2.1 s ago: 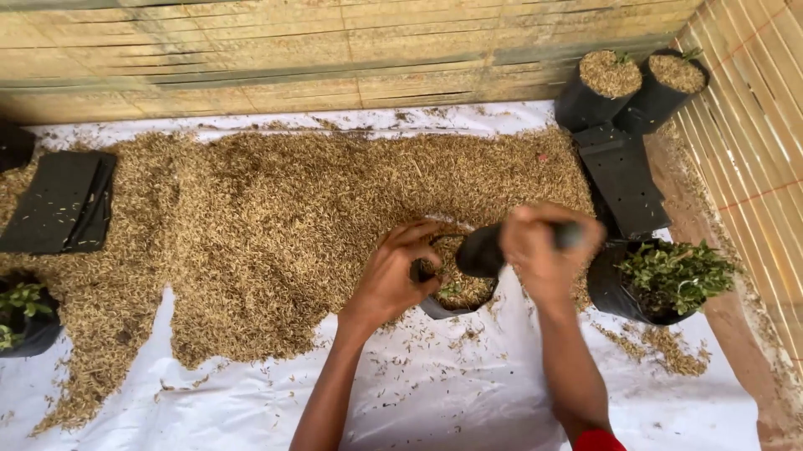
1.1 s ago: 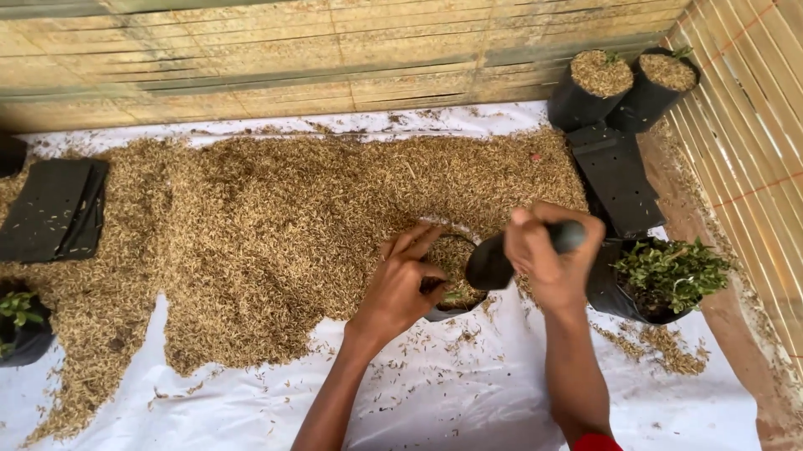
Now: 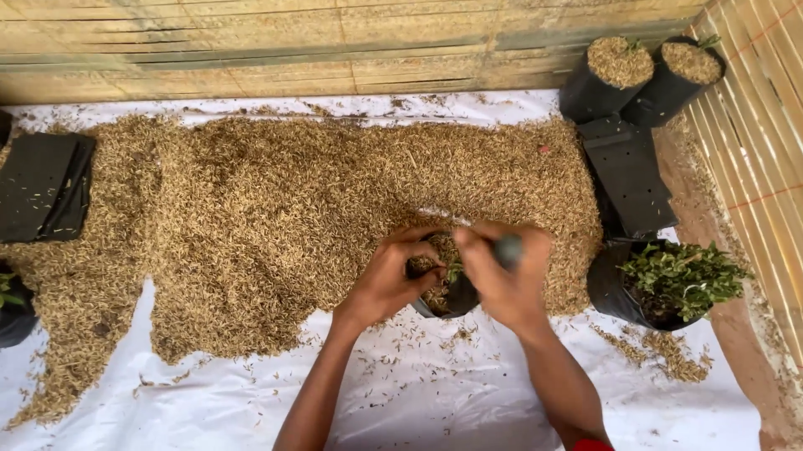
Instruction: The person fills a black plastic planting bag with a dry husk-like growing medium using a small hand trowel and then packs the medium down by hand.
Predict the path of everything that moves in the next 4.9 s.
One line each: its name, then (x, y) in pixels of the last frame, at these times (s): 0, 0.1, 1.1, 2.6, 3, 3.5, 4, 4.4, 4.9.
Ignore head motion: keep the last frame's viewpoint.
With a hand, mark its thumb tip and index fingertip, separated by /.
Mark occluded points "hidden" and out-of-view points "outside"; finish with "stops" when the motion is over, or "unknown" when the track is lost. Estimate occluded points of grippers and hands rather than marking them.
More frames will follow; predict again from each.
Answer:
black hand trowel: (477, 278) (472, 271) (528, 195) (491, 159) (489, 159) (496, 158) (498, 154) (506, 154) (509, 154)
black planting bag with husk and a seedling: (443, 274) (444, 274) (457, 282) (471, 243) (466, 244) (451, 264) (450, 257) (451, 251) (444, 252)
left hand: (435, 278)/(444, 268) (435, 276)/(444, 266) (427, 306)/(416, 219) (438, 205)/(444, 196) (456, 191)/(470, 191) (411, 241)/(440, 216) (433, 227)/(452, 215) (466, 211)/(480, 205) (459, 224)/(478, 224)
right hand: (456, 234)/(475, 278) (456, 220)/(474, 266) (541, 147)/(529, 166) (534, 141)/(507, 142) (529, 141)/(503, 141) (540, 140)/(513, 141) (541, 137)/(516, 137) (558, 134)/(527, 135) (560, 134)/(527, 135)

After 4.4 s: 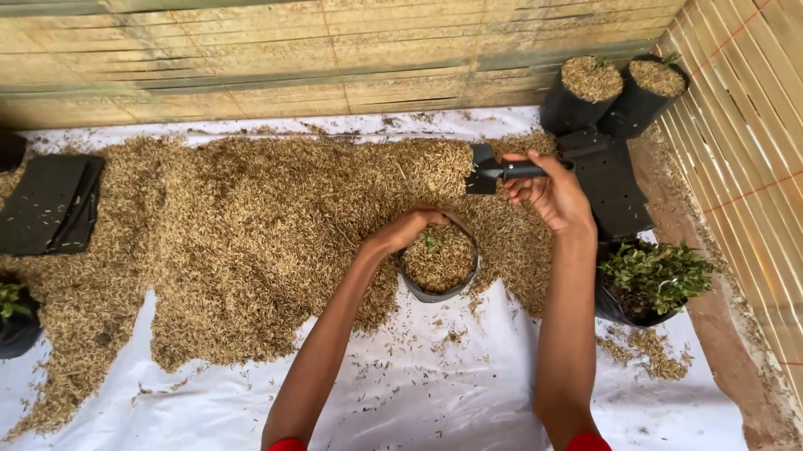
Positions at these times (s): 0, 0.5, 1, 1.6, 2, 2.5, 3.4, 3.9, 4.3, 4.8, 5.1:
black hand trowel: (491, 169) (493, 170) (492, 173) (490, 184) (485, 186) (478, 198) (472, 206) (470, 201) (473, 199) (486, 191) (486, 190)
black planting bag with husk and a seedling: (439, 258) (433, 260) (426, 271) (426, 272) (414, 266) stops
left hand: (452, 219)/(466, 215) (447, 233)/(465, 233) (437, 238)/(458, 239) (398, 247)/(409, 257) (385, 223)/(408, 212) (363, 227)/(403, 221) (367, 215)/(407, 220) (369, 215)/(390, 216) (385, 212)/(402, 218) (395, 238)/(401, 224) (395, 238)/(402, 229)
right hand: (537, 151)/(510, 152) (539, 150)/(509, 152) (537, 151)/(507, 153) (530, 160)/(503, 162) (525, 161)/(498, 162) (512, 172)/(490, 174) (503, 182)/(486, 181) (501, 180)/(485, 177) (508, 179)/(490, 176) (528, 168)/(508, 168) (528, 169)/(508, 169)

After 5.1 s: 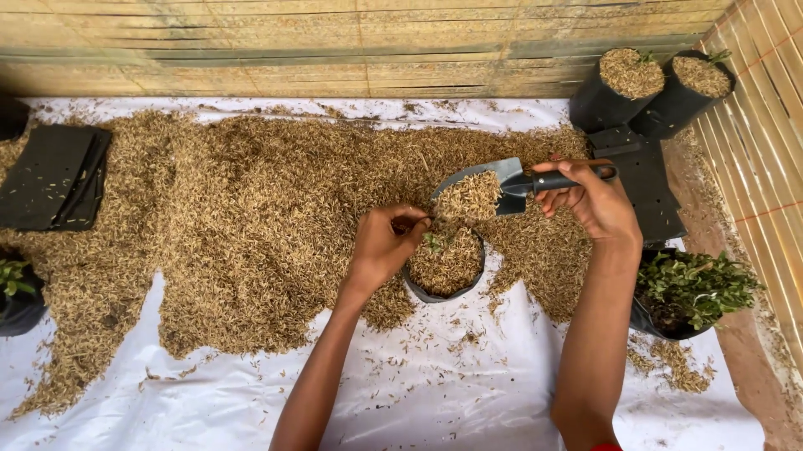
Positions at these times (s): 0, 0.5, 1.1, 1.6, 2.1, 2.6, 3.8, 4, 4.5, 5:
black hand trowel: (517, 185) (516, 194) (487, 201) (487, 203) (494, 192) (509, 190) (496, 192) (490, 197) (490, 189) (468, 206)
left hand: (420, 232)/(427, 222) (408, 213)/(415, 202) (401, 216)/(409, 197) (391, 211)/(394, 194) (439, 257)/(445, 226) (368, 226)/(380, 196) (437, 249)/(453, 223) (418, 234)/(441, 213) (382, 222)/(410, 203) (389, 229)/(411, 201)
right hand: (565, 167)/(543, 164) (558, 173)/(538, 170) (527, 186)/(509, 179) (522, 183)/(504, 178) (536, 170)/(518, 168) (530, 171)/(520, 177) (531, 169)/(513, 169) (525, 173)/(508, 173) (527, 178)/(512, 168) (498, 183)/(483, 181)

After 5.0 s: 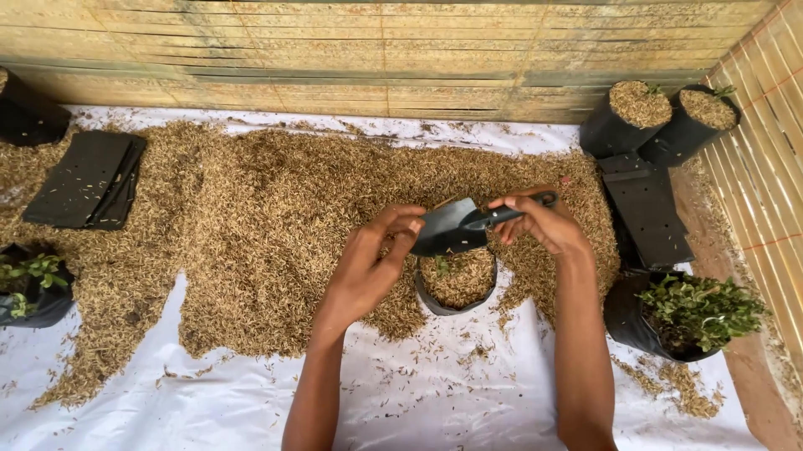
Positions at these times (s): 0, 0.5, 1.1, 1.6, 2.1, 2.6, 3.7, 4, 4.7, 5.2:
black hand trowel: (478, 222) (481, 227) (499, 218) (527, 226) (532, 238) (553, 203) (513, 213) (561, 235) (559, 245) (548, 258)
left hand: (406, 238)/(428, 213) (410, 240)/(428, 213) (410, 251)/(421, 231) (418, 264)/(417, 245) (419, 271)/(416, 245) (421, 276)/(417, 240) (420, 284)/(430, 252) (439, 286)/(452, 251) (451, 270)/(460, 251) (449, 273)/(462, 253)
right hand: (508, 201)/(493, 199) (510, 202)/(494, 204) (531, 197)/(516, 197) (562, 205)/(548, 206) (563, 215)/(548, 216) (588, 190)/(574, 192) (548, 190)/(532, 197) (600, 200)/(579, 212) (597, 209)/(584, 217) (577, 238)/(565, 237)

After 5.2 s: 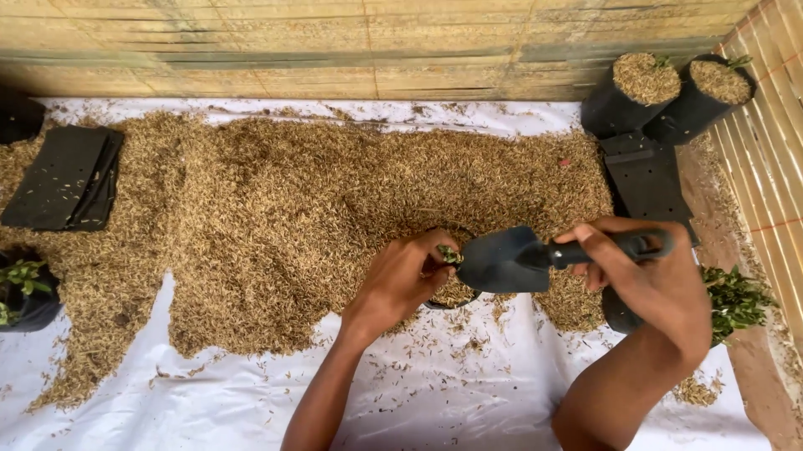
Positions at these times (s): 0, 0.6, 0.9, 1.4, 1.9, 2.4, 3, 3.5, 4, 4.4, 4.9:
black hand trowel: (547, 257) (561, 241) (551, 235) (539, 216) (512, 209) (482, 202) (511, 206) (485, 202) (487, 193) (545, 213) (545, 242)
left hand: (442, 271)/(456, 250) (431, 264)/(452, 232) (434, 267)/(455, 232) (435, 271)/(459, 238) (425, 268)/(449, 224) (438, 268)/(448, 223) (439, 278)/(454, 236) (390, 273)/(397, 229) (406, 294)/(417, 253) (378, 273)/(400, 236) (410, 281)/(401, 275)
right hand: (578, 236)/(566, 234) (603, 203)/(597, 203) (581, 203)/(573, 209) (574, 180)/(557, 191) (546, 176)/(534, 185) (507, 175)/(498, 183) (542, 185)/(530, 190) (506, 181)/(501, 190) (520, 168)/(510, 180) (595, 172)/(570, 184) (589, 201)/(570, 211)

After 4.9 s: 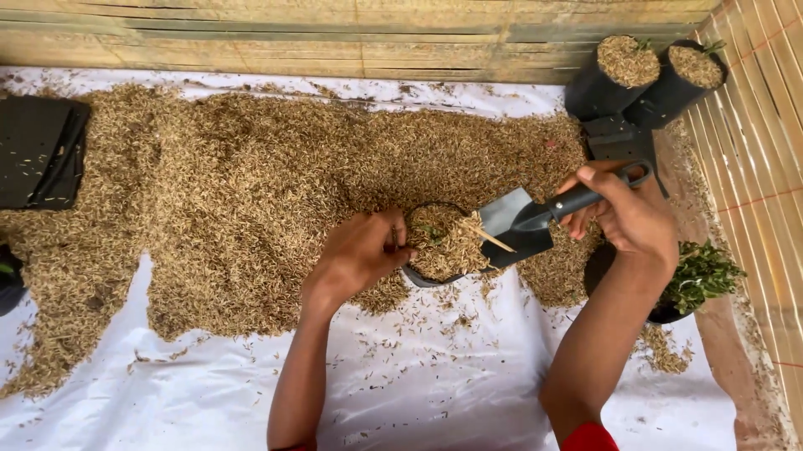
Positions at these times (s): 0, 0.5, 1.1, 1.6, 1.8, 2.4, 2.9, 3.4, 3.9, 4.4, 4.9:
black hand trowel: (540, 217) (519, 230) (511, 257) (501, 268) (520, 260) (563, 236) (516, 188) (509, 249) (517, 250) (507, 247) (506, 247)
black planting bag with husk and a seedling: (439, 246) (439, 246) (439, 246) (439, 246) (439, 246) (439, 246) (451, 243) (447, 226) (453, 223) (469, 84) (569, 55)
left hand: (405, 257)/(396, 251) (407, 252)/(412, 245) (406, 251)/(439, 228) (408, 244)/(433, 220) (392, 229)/(406, 209) (418, 237)/(408, 200) (434, 236)/(423, 194) (454, 281)/(411, 197) (472, 273)/(423, 187) (481, 126)/(448, 51) (565, 86)/(559, 19)
right hand: (584, 175)/(565, 186) (560, 211)/(546, 202) (539, 283)/(529, 239) (523, 292)/(514, 259) (550, 290)/(540, 246) (611, 233)/(603, 218) (536, 185)/(536, 181) (522, 282)/(525, 262) (530, 279)/(533, 264) (522, 278)/(521, 267) (524, 275)/(518, 267)

